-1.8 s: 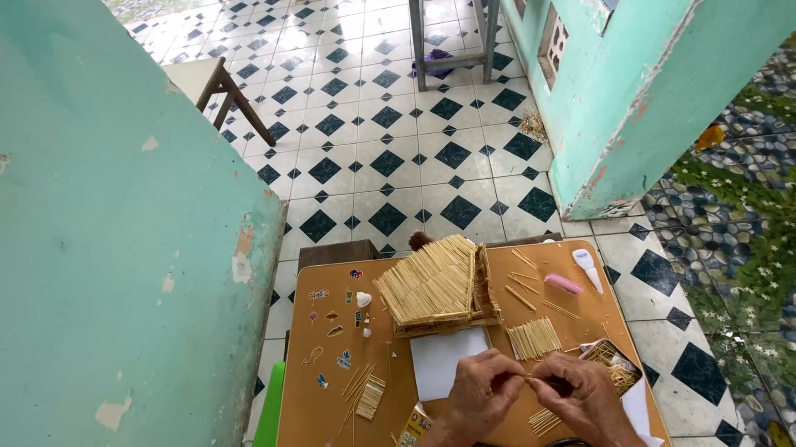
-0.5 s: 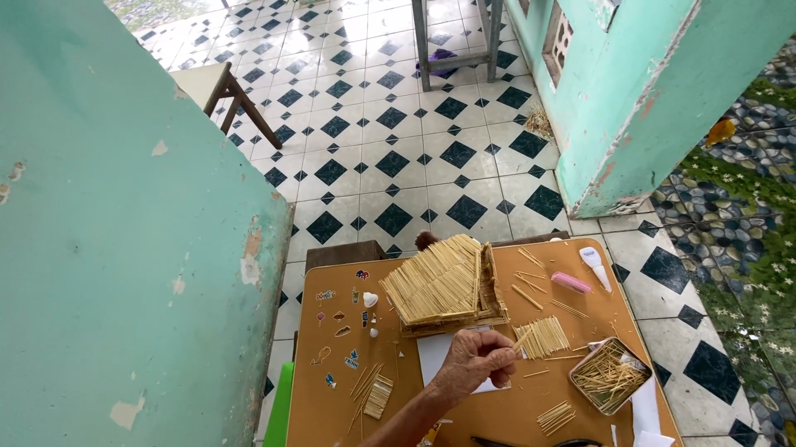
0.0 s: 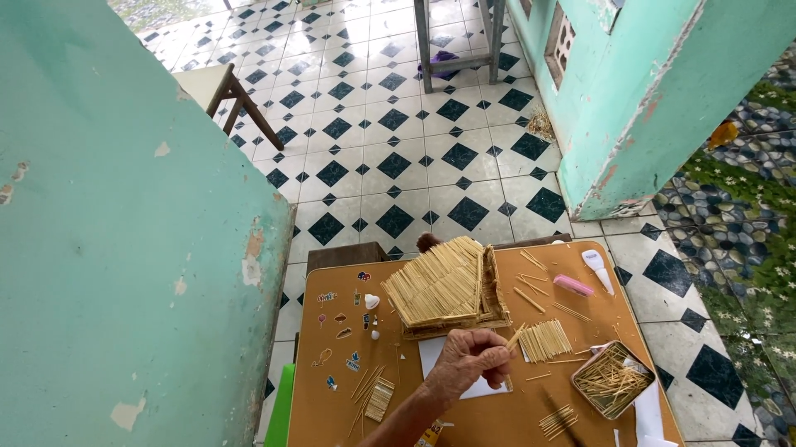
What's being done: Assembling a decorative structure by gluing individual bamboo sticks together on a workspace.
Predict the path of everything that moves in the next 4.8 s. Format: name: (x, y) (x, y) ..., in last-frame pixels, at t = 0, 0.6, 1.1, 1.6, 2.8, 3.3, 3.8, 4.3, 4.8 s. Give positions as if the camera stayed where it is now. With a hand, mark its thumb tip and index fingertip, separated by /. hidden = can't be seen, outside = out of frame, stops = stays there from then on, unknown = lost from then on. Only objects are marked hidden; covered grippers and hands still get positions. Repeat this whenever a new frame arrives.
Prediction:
black scissors: hidden (582, 408) (571, 399) (572, 395) (581, 390) (579, 390) (578, 388) (578, 388) (625, 362)
small bunch of bamboo sticks: (515, 338) (528, 353) (540, 359) (543, 358) (554, 356) stops
left hand: (512, 353)/(512, 358) (525, 365)/(528, 370) (532, 375)/(537, 379) (537, 373)/(540, 377) (551, 368)/(551, 374) (549, 367)/(550, 374) (547, 364)/(547, 370) (546, 366)/(547, 371) (549, 372)/(551, 378)

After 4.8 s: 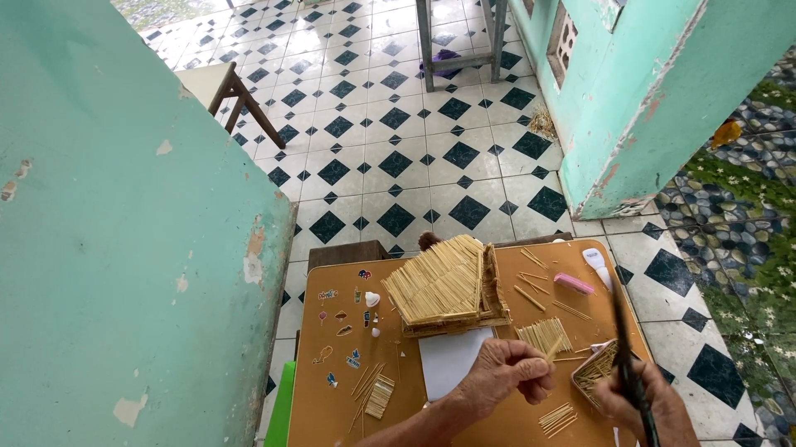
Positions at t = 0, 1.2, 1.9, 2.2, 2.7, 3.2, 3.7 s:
black scissors: (626, 358) (585, 351) (615, 380) (600, 400) (587, 394) stops
small bunch of bamboo sticks: (552, 351) (558, 361) (553, 348) (554, 349) (559, 353) (569, 365) (566, 364)
left hand: (550, 367)/(551, 373) (556, 381)/(564, 383) (548, 367)/(551, 369) (548, 365)/(553, 366) (551, 371)/(556, 373) (559, 381)/(562, 384) (559, 380)/(563, 382)
right hand: (596, 400)/(612, 377) (556, 368)/(573, 348) (612, 403)/(608, 395) (603, 444)/(612, 415) (598, 438)/(609, 403) (602, 428)/(608, 409) (594, 432)/(609, 409)

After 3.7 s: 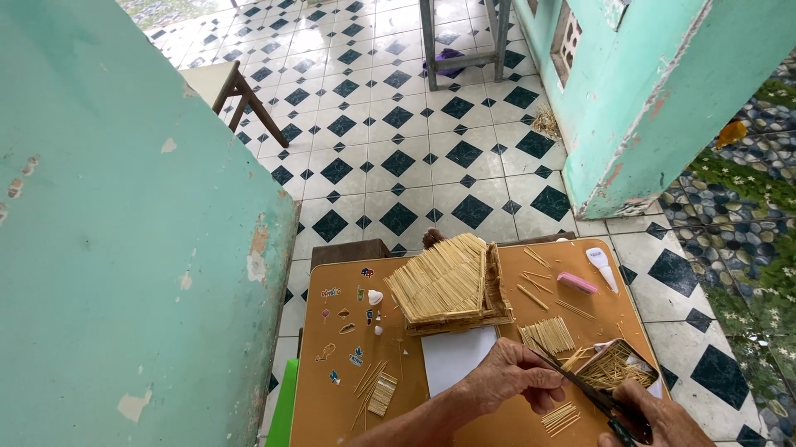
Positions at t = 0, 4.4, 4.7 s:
small bunch of bamboo sticks: (570, 363) (503, 362) (499, 371)
left hand: (562, 378)/(567, 381) (499, 365)/(504, 366) (504, 374)/(507, 350)

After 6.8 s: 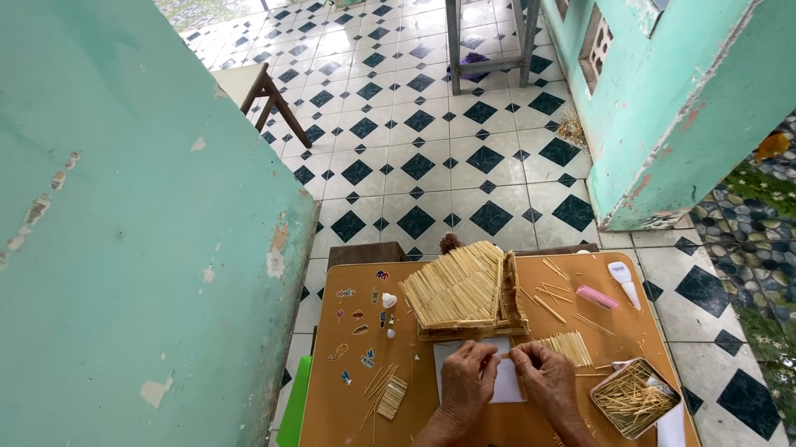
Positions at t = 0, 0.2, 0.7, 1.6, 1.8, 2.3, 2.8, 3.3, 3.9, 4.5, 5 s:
right hand: (513, 353)/(513, 360) (512, 352)/(510, 360) (509, 349)/(508, 358) (522, 360)/(524, 346) (520, 362)/(520, 345) (512, 377)/(505, 345) (515, 375)/(505, 343) (507, 354)/(505, 334) (501, 354)/(502, 335) (501, 353)/(501, 340) (501, 355)/(502, 342)

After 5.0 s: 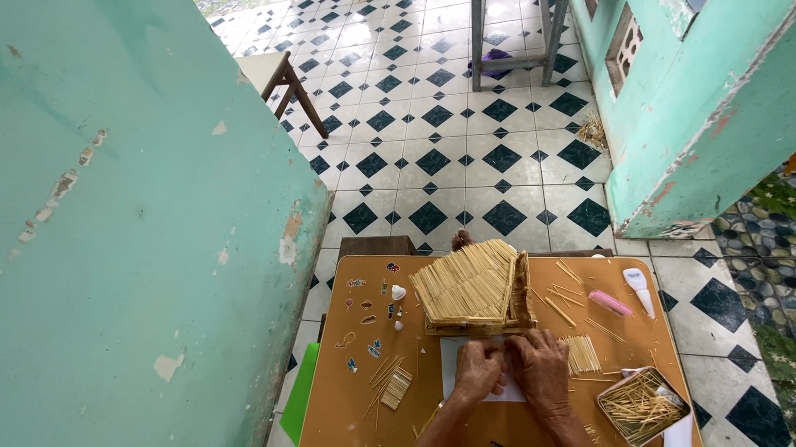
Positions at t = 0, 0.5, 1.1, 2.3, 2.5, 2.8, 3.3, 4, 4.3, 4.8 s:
left hand: (496, 356)/(509, 355) (489, 361)/(498, 345) (492, 359)/(498, 343) (505, 365)/(513, 340) (507, 366)/(513, 342) (506, 364)/(513, 341) (506, 365)/(512, 344) (499, 364)/(497, 343) (500, 365)/(504, 346) (501, 365)/(506, 342)
right hand: (507, 353)/(509, 341) (511, 354)/(506, 340) (526, 358)/(530, 340) (533, 378)/(527, 353) (530, 374)/(527, 355) (531, 374)/(529, 354) (532, 374)/(529, 357) (530, 383)/(521, 353) (514, 382)/(509, 350) (509, 382)/(509, 345)

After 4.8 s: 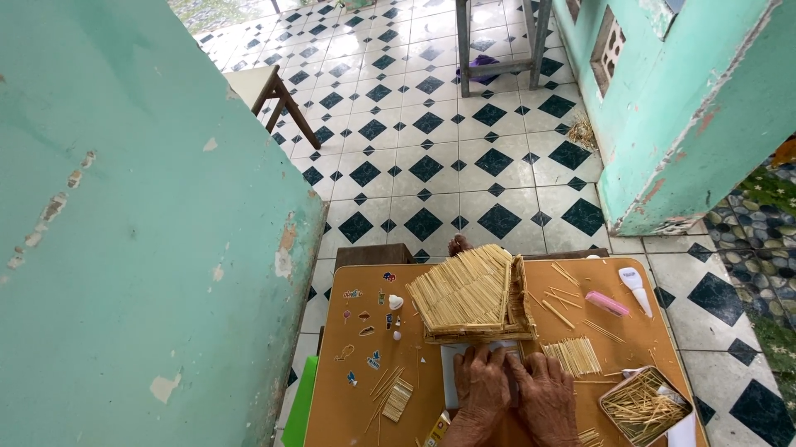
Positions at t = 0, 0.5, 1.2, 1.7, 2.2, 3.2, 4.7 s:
right hand: (510, 389)/(508, 351) (513, 392)/(510, 353) (513, 389)/(512, 350) (514, 384)/(511, 348) (532, 400)/(522, 365) (541, 398)/(529, 366) (523, 391)/(516, 358)

